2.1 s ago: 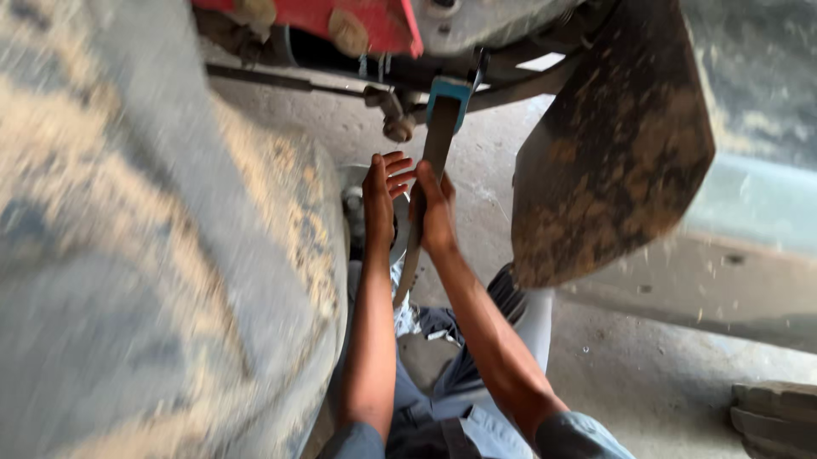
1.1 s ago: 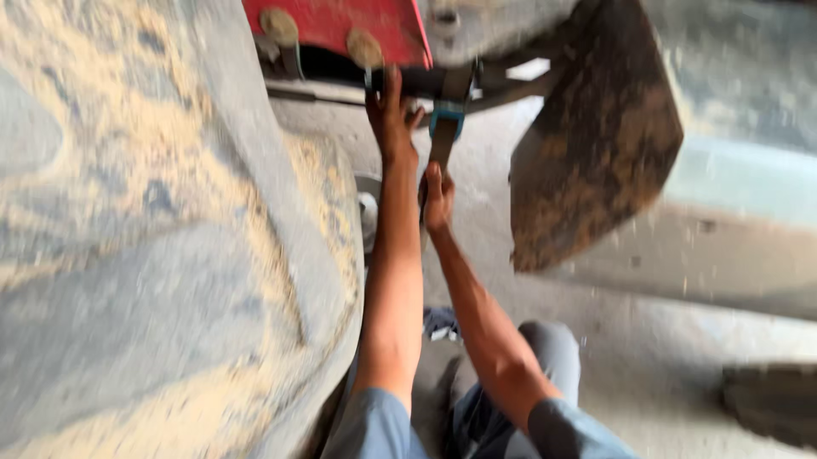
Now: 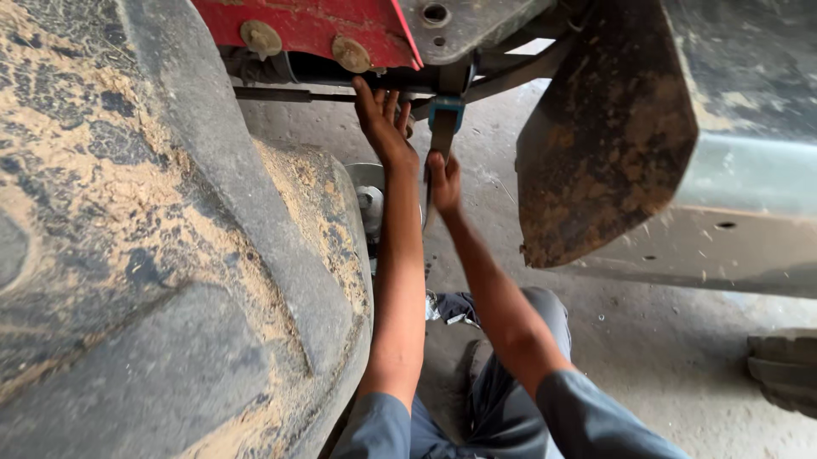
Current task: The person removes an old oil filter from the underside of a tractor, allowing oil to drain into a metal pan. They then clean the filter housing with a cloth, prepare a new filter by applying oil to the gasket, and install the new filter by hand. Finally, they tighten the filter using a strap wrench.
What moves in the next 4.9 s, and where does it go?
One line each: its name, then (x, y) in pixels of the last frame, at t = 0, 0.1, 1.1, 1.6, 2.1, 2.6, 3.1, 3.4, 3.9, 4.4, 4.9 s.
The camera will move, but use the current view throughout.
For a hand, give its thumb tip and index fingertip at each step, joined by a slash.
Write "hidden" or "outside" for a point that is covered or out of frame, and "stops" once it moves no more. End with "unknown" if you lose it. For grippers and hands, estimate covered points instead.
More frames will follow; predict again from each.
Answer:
strap wrench with blue handle: (443, 130) (443, 130) (442, 129) (436, 126) (438, 125) (439, 122) (441, 116) (441, 119) (430, 128) (441, 156) (541, 280)
left hand: (356, 89)/(365, 80) (358, 94)/(366, 83) (345, 100)/(355, 88) (351, 101)/(361, 87) (348, 101)/(364, 87) (349, 99)/(365, 84) (348, 94)/(367, 78) (348, 96)/(368, 81) (345, 102)/(357, 87) (375, 92)/(359, 75) (435, 247)/(421, 240)
right hand: (435, 154)/(429, 164) (436, 148)/(430, 156) (434, 157)/(425, 166) (428, 153)/(419, 161) (431, 151)/(427, 154) (432, 148)/(429, 155) (433, 145)/(429, 156) (432, 151)/(428, 162) (422, 159)/(417, 155) (413, 186)/(419, 183) (535, 294)/(547, 292)

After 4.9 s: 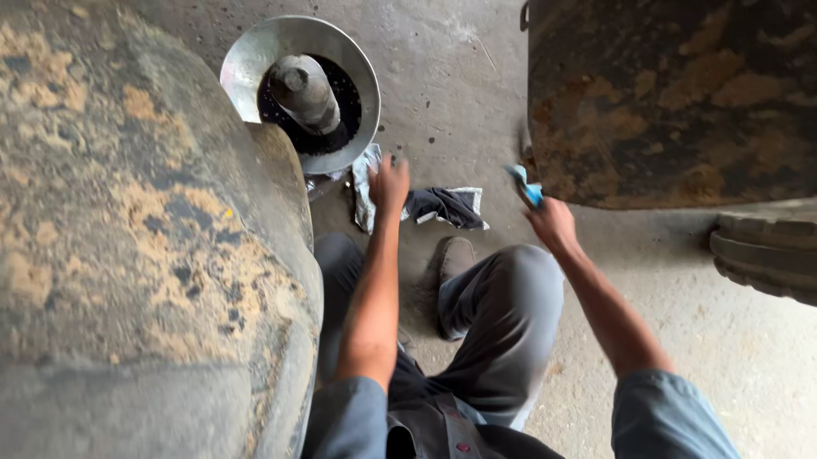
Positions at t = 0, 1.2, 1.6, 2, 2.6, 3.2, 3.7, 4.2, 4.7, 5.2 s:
strap wrench with blue handle: (530, 191) (576, 324) stops
light grey cloth: (366, 186) (385, 103) outside outside outside outside outside outside outside outside
left hand: (406, 159)/(389, 150) (370, 108)/(361, 85) outside outside outside outside outside outside outside outside
right hand: (523, 213)/(537, 209) (387, 149)/(389, 105) (404, 68)/(389, 62) (391, 70)/(373, 67) (375, 87)/(369, 89) (395, 83)/(381, 82) (382, 104)/(373, 112) (373, 124)/(369, 133) (367, 125)/(363, 134) (359, 124)/(359, 131)

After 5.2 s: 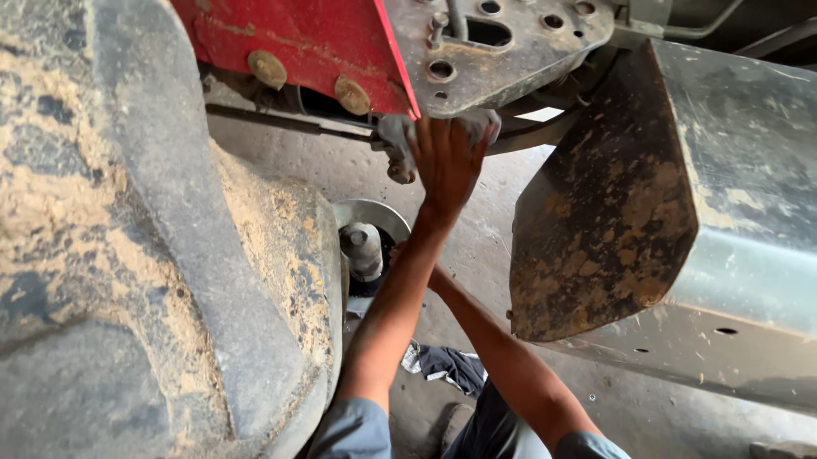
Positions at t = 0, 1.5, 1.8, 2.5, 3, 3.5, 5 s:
light grey cloth: (434, 129) hidden hidden (757, 330) hidden hidden (633, 177)
left hand: (473, 142)/(459, 105) (518, 98)/(522, 74) (492, 120)/(493, 107) (767, 410)/(746, 339) unknown
right hand: (391, 250)/(389, 256) (394, 256)/(389, 253) (418, 283)/(406, 287) (814, 330)/(694, 288) unknown

